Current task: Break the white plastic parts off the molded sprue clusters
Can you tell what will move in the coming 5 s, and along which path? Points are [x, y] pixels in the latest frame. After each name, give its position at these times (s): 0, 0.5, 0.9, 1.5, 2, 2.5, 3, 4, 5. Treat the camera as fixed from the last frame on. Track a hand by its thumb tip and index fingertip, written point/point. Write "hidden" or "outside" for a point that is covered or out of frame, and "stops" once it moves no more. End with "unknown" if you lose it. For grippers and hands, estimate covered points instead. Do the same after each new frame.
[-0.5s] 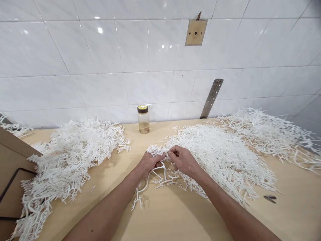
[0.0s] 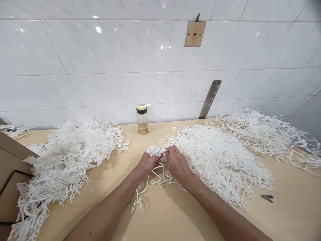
left hand: [167, 156]/[160, 158] [165, 152]/[157, 161] [164, 152]/[158, 159] [163, 153]/[159, 159] [167, 157]/[160, 161] [166, 158]/[160, 161] [161, 150]/[158, 159] [162, 152]/[161, 158] [164, 153]/[159, 160]
right hand: [168, 153]/[165, 156] [174, 151]/[174, 152] [167, 154]/[166, 154] [166, 153]/[166, 155] [169, 154]/[167, 156] [175, 149]/[175, 149] [168, 152]/[170, 154] [166, 154]/[163, 156] [165, 155]/[165, 156]

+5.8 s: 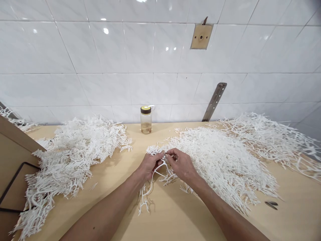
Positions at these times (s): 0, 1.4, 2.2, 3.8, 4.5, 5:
white plastic sprue cluster: [156, 165] [157, 166] [158, 166] [159, 167] [161, 167] [164, 168]
left hand: [166, 152]/[160, 161] [166, 154]/[162, 160] [168, 154]/[162, 161] [169, 153]/[163, 161] [164, 160]/[163, 160] [165, 163]/[165, 160]
right hand: [168, 155]/[166, 157] [168, 155]/[167, 156] [169, 155]/[167, 157] [169, 156]/[169, 161] [168, 161]/[168, 164] unknown

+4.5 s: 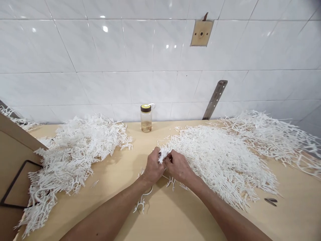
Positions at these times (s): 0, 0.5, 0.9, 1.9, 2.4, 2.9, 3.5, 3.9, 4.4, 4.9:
white plastic sprue cluster: [161, 165] [164, 165] [159, 164] [155, 164] stops
left hand: [164, 158]/[163, 157] [165, 161]/[165, 158] [167, 150]/[161, 159] stops

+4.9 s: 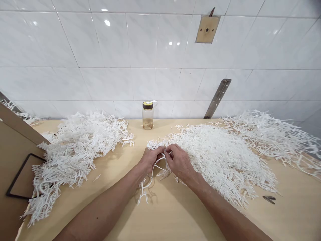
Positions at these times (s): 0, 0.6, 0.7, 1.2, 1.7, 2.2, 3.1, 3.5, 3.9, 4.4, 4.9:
left hand: [167, 147]/[163, 152] [168, 149]/[163, 153] [167, 147]/[162, 152] [167, 146]/[163, 150] [171, 152]/[168, 152] [172, 155]/[167, 156] [168, 147]/[160, 155] stops
right hand: [166, 152]/[167, 154] [166, 153]/[166, 156] [166, 154]/[166, 157] [180, 147]/[176, 145] [171, 146]/[170, 148] [171, 152]/[170, 149] [170, 156]/[172, 155] [169, 155]/[170, 156] [173, 153]/[170, 155] [171, 152]/[171, 156] [171, 151]/[170, 154]

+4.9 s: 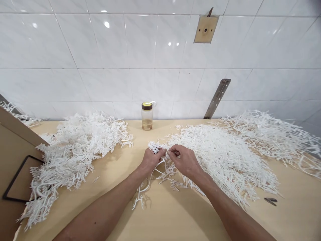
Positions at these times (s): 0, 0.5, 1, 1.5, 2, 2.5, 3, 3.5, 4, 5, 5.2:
left hand: [168, 149]/[163, 155] [166, 147]/[162, 152] [163, 145]/[159, 151] [165, 148]/[161, 152] [167, 148]/[162, 155] [169, 149]/[162, 156] [166, 147]/[162, 154] [165, 147]/[162, 154] [166, 147]/[162, 153] [167, 148]/[163, 154] [168, 151]/[166, 155]
right hand: [170, 152]/[170, 155] [171, 151]/[170, 154] [165, 159]/[164, 161] [172, 151]/[170, 153] [168, 152]/[169, 155] [167, 154]/[170, 158] [168, 156]/[169, 158] [162, 161]/[162, 163] [175, 148]/[175, 152] [173, 151]/[172, 153] [172, 149]/[170, 151]

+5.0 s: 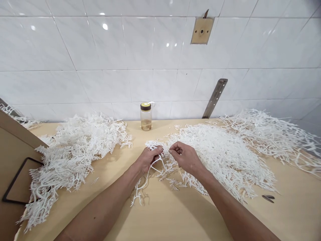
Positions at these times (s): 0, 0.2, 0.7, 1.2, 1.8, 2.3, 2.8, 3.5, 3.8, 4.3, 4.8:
white plastic sprue cluster: [155, 159] [156, 161] [158, 162] [157, 161] [158, 163] [159, 165] [158, 162] [159, 163] stops
left hand: [166, 148]/[162, 153] [167, 150]/[165, 154] [169, 152]/[163, 156] [167, 152]/[163, 157] [169, 153]/[163, 158] [172, 158]/[167, 159] [169, 152]/[165, 156] [172, 157]/[165, 162] [173, 154]/[165, 160] [168, 152]/[164, 159] [167, 153]/[166, 158]
right hand: [171, 150]/[171, 152] [170, 149]/[169, 150] [169, 150]/[169, 154] [169, 149]/[170, 154] [173, 150]/[170, 153] [180, 145]/[179, 149] [169, 151]/[168, 154] [173, 152]/[173, 157] [177, 148]/[176, 149] [171, 149]/[170, 154] [170, 152]/[167, 155]

